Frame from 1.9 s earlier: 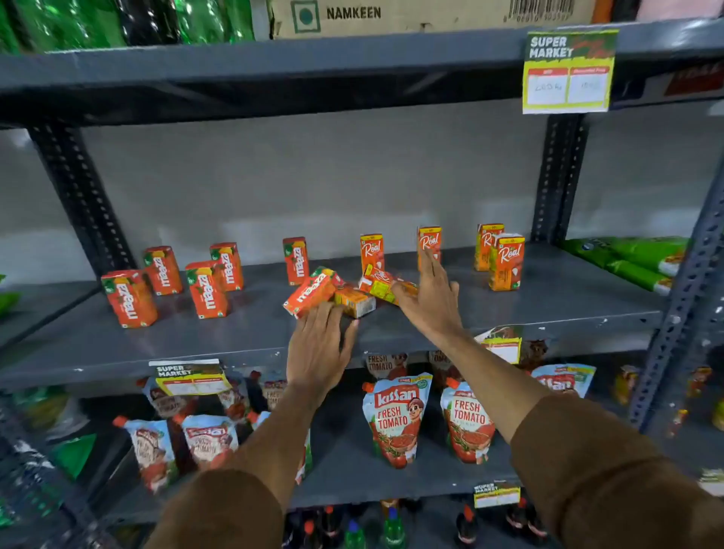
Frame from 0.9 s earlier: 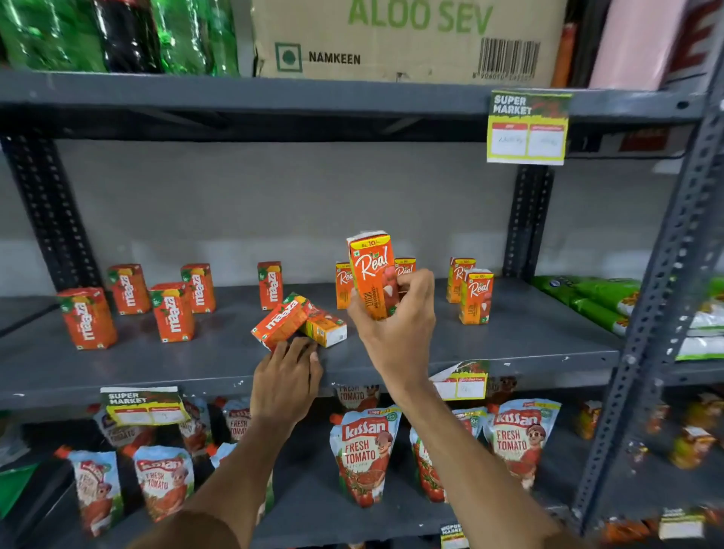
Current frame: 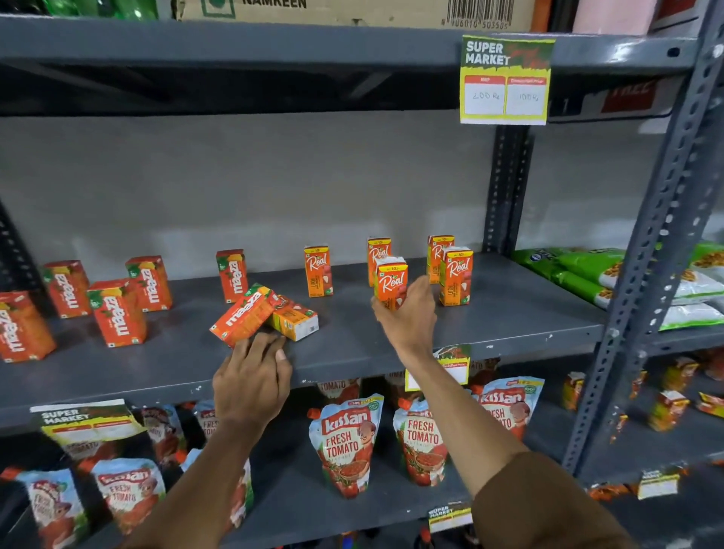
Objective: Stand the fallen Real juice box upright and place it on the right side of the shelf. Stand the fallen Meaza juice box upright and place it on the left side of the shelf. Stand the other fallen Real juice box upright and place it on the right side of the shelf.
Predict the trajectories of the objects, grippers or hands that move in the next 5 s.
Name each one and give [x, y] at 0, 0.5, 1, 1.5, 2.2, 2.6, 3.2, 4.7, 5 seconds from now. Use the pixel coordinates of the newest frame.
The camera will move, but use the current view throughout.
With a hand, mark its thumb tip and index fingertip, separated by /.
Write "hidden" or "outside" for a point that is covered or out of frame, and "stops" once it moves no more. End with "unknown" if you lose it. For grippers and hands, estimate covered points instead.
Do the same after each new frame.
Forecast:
red-orange Maaza juice box: [244, 315] [244, 315] [235, 317] [182, 287] [181, 303] [201, 306] stops
orange Real juice box: [291, 318] [291, 318] [291, 318] [291, 318] [291, 318] [291, 318] [263, 314] [280, 256] [302, 281]
left hand: [276, 348]/[276, 340] [264, 346]/[269, 346] [172, 343]/[173, 367] [170, 346]/[170, 372] [168, 344]/[168, 372] [172, 351]/[172, 370] [205, 344]/[209, 338] [259, 338]/[260, 344] [260, 336]/[261, 344]
right hand: [372, 295]/[405, 288] [316, 302]/[337, 286] [232, 316]/[226, 332] [177, 296]/[187, 288] [180, 313]/[194, 292] [199, 313]/[214, 298] [248, 306]/[281, 266] [248, 274]/[297, 260] [280, 296]/[317, 283]

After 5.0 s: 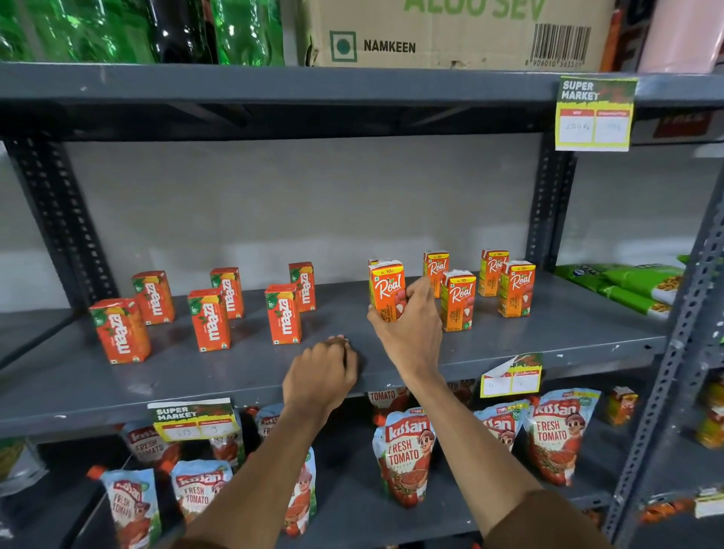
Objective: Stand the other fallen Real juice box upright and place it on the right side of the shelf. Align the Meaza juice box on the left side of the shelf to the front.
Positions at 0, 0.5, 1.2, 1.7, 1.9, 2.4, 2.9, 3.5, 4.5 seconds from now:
orange Real juice box: [388, 291] [391, 300] [393, 305] [393, 305] [393, 305] [393, 305] [393, 305] [393, 305] [393, 299]
left hand: [348, 342]/[344, 350] [347, 343]/[343, 347] [333, 374]/[328, 343] [143, 327]/[95, 309] [136, 341]/[70, 327] [143, 351]/[98, 337] [140, 350]/[99, 334] [145, 352]/[98, 335] [306, 331]/[265, 320]
right hand: [369, 304]/[405, 293] [369, 318]/[408, 300] [370, 358]/[376, 357] [182, 332]/[204, 319] [161, 335]/[214, 303] [193, 346]/[228, 325] [186, 345]/[223, 322] [186, 345]/[224, 319] [370, 323]/[408, 303]

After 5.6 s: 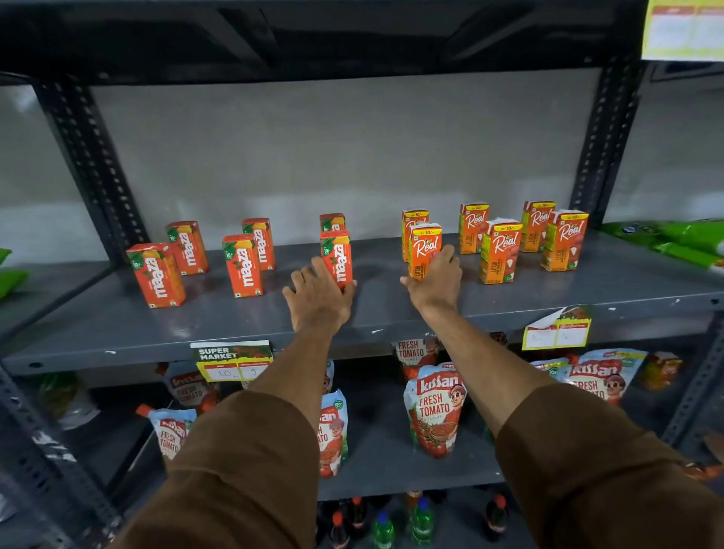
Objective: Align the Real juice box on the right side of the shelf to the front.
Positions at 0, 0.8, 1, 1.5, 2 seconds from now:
orange Real juice box: [425, 252] [411, 257] stops
left hand: [356, 280]/[317, 261] [534, 238]/[504, 224] [538, 253]/[485, 235] [529, 268]/[486, 248] [528, 270]/[480, 249]
right hand: [400, 275]/[437, 251] [553, 228]/[595, 200] [544, 255]/[597, 222] [547, 265]/[576, 247] [545, 266]/[576, 248]

